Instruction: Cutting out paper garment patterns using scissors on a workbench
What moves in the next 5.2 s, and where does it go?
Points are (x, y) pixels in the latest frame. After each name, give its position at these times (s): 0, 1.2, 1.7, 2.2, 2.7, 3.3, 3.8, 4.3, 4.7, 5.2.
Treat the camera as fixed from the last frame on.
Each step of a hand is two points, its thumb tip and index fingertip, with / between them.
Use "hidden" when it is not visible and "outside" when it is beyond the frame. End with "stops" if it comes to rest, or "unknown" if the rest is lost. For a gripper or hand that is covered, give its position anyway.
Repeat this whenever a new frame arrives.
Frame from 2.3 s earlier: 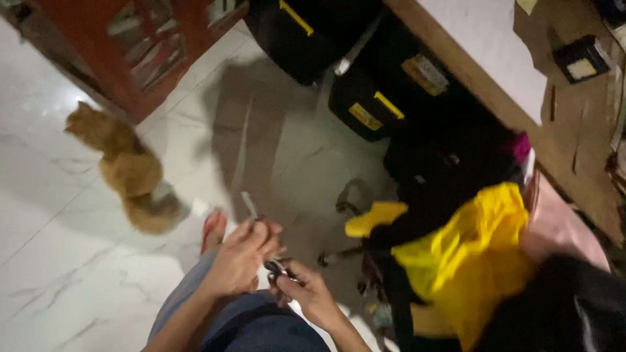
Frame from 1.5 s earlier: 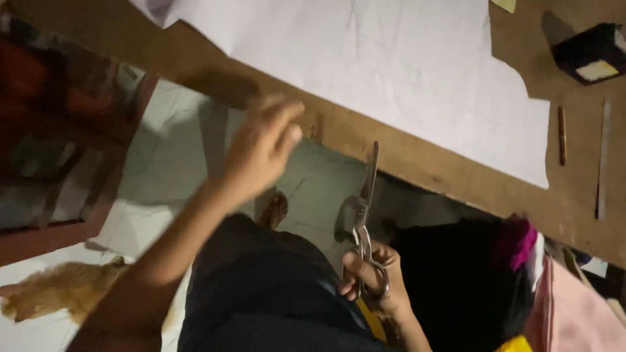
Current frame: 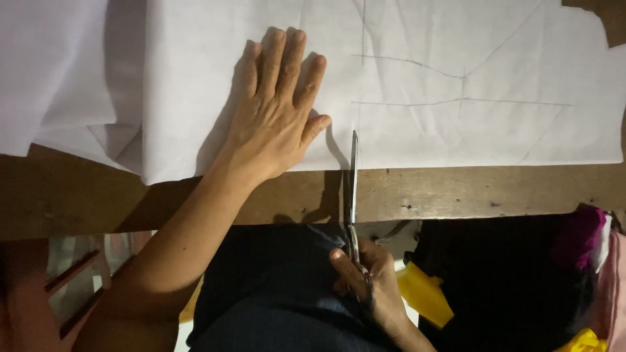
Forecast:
metal tailor's scissors: (352, 223) (352, 223) (352, 223) (351, 224) (350, 226) (351, 203) (354, 169) (351, 168) (354, 130) (355, 112)
left hand: (334, 118)/(323, 52) (331, 118)/(339, 64) (329, 117)/(341, 64) (331, 118)/(338, 64) (330, 118)/(340, 64) (329, 117)/(338, 63) (330, 113)/(330, 54) (329, 111)/(326, 48) stops
right hand: (333, 251)/(343, 269) (332, 251)/(340, 267) (334, 252)/(345, 270) (333, 252)/(341, 269) (329, 254)/(341, 278) (329, 231)/(343, 256) (334, 191)/(345, 223) (329, 191)/(348, 220) (332, 148)/(346, 193) (337, 134)/(351, 166)

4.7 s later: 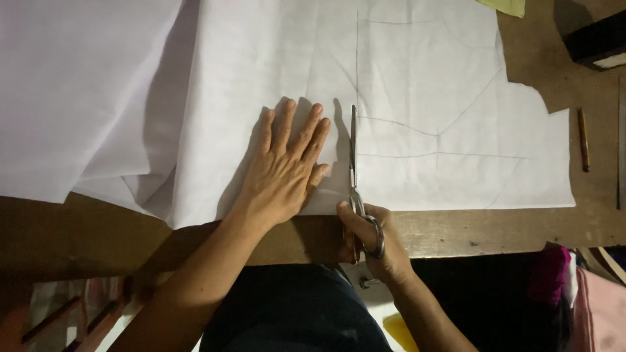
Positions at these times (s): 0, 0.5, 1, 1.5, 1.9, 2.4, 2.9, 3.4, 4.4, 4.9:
metal tailor's scissors: (354, 188) (355, 172) (354, 162) (357, 132) (354, 134) (358, 106) (356, 110) (359, 75) (363, 76) (505, 121)
left hand: (331, 169)/(329, 119) (331, 168)/(328, 118) (331, 168)/(328, 117) (328, 170)/(326, 122) (328, 169)/(326, 122) (324, 168)/(326, 122) (325, 168)/(326, 122) (330, 167)/(328, 122) (331, 168)/(331, 123) (384, 139)/(376, 102)
right hand: (336, 202)/(348, 241) (340, 191)/(351, 217) (335, 179)/(353, 206) (341, 145)/(348, 180) (336, 151)/(349, 179) (341, 122)/(348, 162) (335, 123)/(351, 158) (343, 87)/(352, 130) (342, 85)/(359, 121) (515, 152)/(516, 168)

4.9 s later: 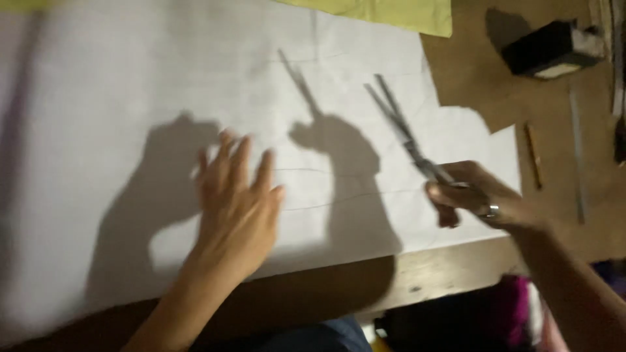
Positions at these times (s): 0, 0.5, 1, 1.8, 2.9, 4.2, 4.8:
metal tailor's scissors: (419, 156) (504, 93) (522, 51) (521, 46) (511, 54) (437, 69) (433, 69)
left hand: (282, 191)/(270, 151) (404, 118)/(356, 69) (414, 105)/(373, 50) (416, 105)/(372, 48) (415, 110)/(374, 52) (362, 101)/(348, 58) (369, 98)/(351, 55)
right hand: (429, 191)/(436, 206) (517, 113)/(528, 112) (524, 79)/(540, 61) (533, 78)/(539, 58) (516, 86)/(546, 54) (451, 100)/(473, 78) (444, 100)/(468, 77)

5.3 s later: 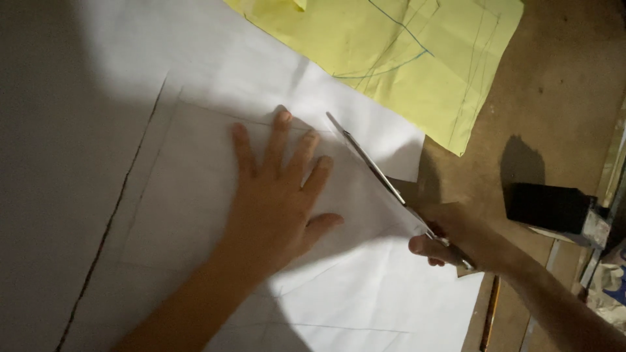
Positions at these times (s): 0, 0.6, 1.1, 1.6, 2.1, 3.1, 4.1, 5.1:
metal tailor's scissors: (403, 203) (391, 218) (379, 214) (359, 213) (355, 200) (357, 184) (434, 128) (404, 116)
left hand: (341, 225)/(325, 163) (342, 225)/(325, 164) (342, 226)/(322, 166) (339, 227)/(322, 166) (355, 227)/(322, 164) (328, 205)/(320, 168) (339, 228)/(335, 176) (343, 225)/(336, 177)
right hand: (408, 245)/(421, 244) (384, 258)/(397, 267) (367, 243)/(387, 266) (347, 240)/(359, 279) (342, 225)/(351, 266) (342, 205)/(355, 253) (458, 162)/(471, 140) (423, 158)/(440, 128)

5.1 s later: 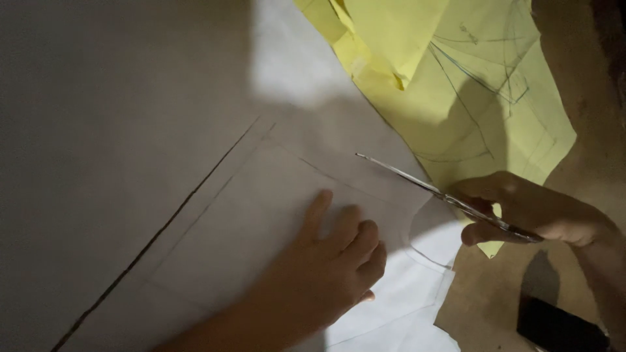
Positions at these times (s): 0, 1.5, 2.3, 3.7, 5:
metal tailor's scissors: (445, 198) (406, 183) (394, 183) (366, 158) (529, 242)
left hand: (364, 294)/(376, 244) (367, 299)/(378, 247) (368, 302)/(379, 250) (369, 300)/(380, 245) (394, 282)/(382, 235)
right hand: (455, 245)/(480, 222) (408, 224)/(448, 211) (394, 225)/(429, 216) (367, 198)/(399, 200) (573, 293)/(583, 272)

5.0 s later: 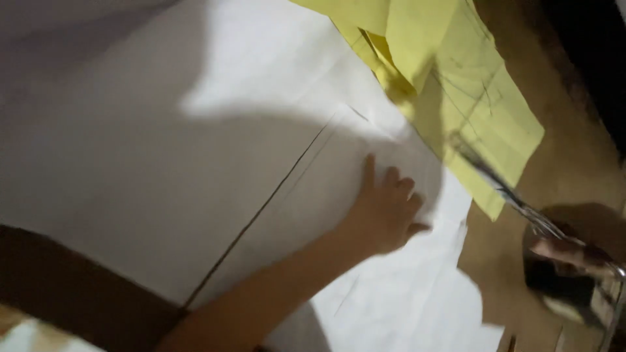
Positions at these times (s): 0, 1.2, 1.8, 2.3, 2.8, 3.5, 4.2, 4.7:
metal tailor's scissors: (524, 208) (312, 156) (328, 138) (330, 141) outside outside outside outside
white pattern piece with pencil lines: (347, 269) (347, 269) (347, 269) (347, 269) (347, 269) (366, 281) (371, 291) (351, 270)
left hand: (426, 230)/(413, 200) (313, 146)/(319, 144) (315, 145)/(321, 145) (315, 147)/(322, 144) (307, 140)/(322, 130) (359, 329)/(391, 277) (378, 340)/(403, 287) outside
right hand: (562, 239)/(568, 226) (301, 151)/(264, 213) (316, 137)/(284, 185) (314, 141)/(283, 192) outside outside outside outside

